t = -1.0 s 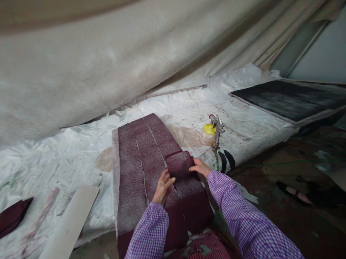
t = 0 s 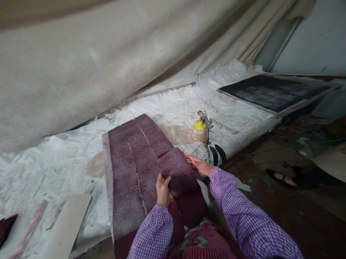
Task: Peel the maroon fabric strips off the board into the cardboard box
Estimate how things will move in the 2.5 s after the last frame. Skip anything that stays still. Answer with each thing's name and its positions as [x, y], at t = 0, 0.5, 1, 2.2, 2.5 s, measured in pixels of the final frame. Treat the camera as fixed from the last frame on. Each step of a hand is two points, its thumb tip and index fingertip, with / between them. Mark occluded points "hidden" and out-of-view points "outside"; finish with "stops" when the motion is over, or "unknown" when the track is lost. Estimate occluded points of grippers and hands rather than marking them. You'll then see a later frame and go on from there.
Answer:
maroon fabric strip: [184, 184] [183, 187] [182, 196] outside outside
left hand: [171, 176]/[167, 170] [170, 177]/[166, 171] [167, 181]/[164, 174] outside unknown

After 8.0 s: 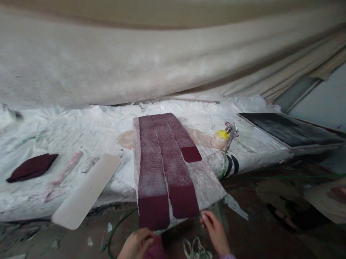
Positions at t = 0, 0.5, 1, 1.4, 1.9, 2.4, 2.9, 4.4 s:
maroon fabric strip: [180, 180] [180, 180] [175, 177] [175, 175] [175, 175] [174, 173] [177, 179] [177, 178]
left hand: [152, 238]/[154, 244] [163, 152]/[164, 148] [163, 151]/[164, 145] [162, 151]/[165, 144] [162, 150]/[165, 143] [164, 141]/[162, 135] [161, 137]/[166, 137] [162, 138]/[164, 142]
right hand: [203, 216]/[200, 217] [177, 152]/[177, 147] [174, 148]/[175, 144] [174, 145]/[176, 139] [174, 145]/[176, 140] [173, 145]/[173, 138] [179, 148]/[179, 143] [178, 147]/[177, 143]

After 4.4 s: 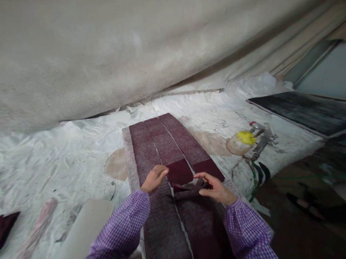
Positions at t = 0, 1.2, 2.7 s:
left hand: [168, 172]/[172, 173] [188, 199]/[187, 193] unknown
right hand: [199, 192]/[193, 177] [216, 210]/[212, 205] unknown

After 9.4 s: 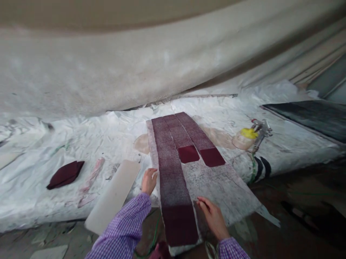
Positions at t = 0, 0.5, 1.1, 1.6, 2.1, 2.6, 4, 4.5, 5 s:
maroon fabric strip: [175, 193] [175, 193] [173, 185] [174, 186] [173, 191] [174, 198] [155, 175] [167, 212] outside
left hand: [157, 173]/[157, 171] [163, 153]/[161, 150] [162, 153]/[163, 150] [152, 146]/[154, 144] [154, 142]/[162, 146] [165, 161]/[167, 159] [161, 166]/[158, 159] unknown
right hand: [201, 202]/[197, 199] [185, 173]/[184, 173] [178, 158]/[176, 152] [169, 151]/[167, 151] [172, 156]/[169, 156] [175, 155]/[174, 139] [187, 207]/[184, 202] outside unknown

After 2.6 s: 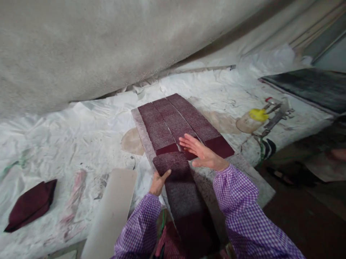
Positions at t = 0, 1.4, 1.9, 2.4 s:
maroon fabric strip: [187, 205] [159, 186] [196, 257] outside
left hand: [170, 170]/[171, 164] [171, 189]/[163, 176] unknown
right hand: [187, 167]/[181, 142] [209, 224]/[204, 218] outside outside

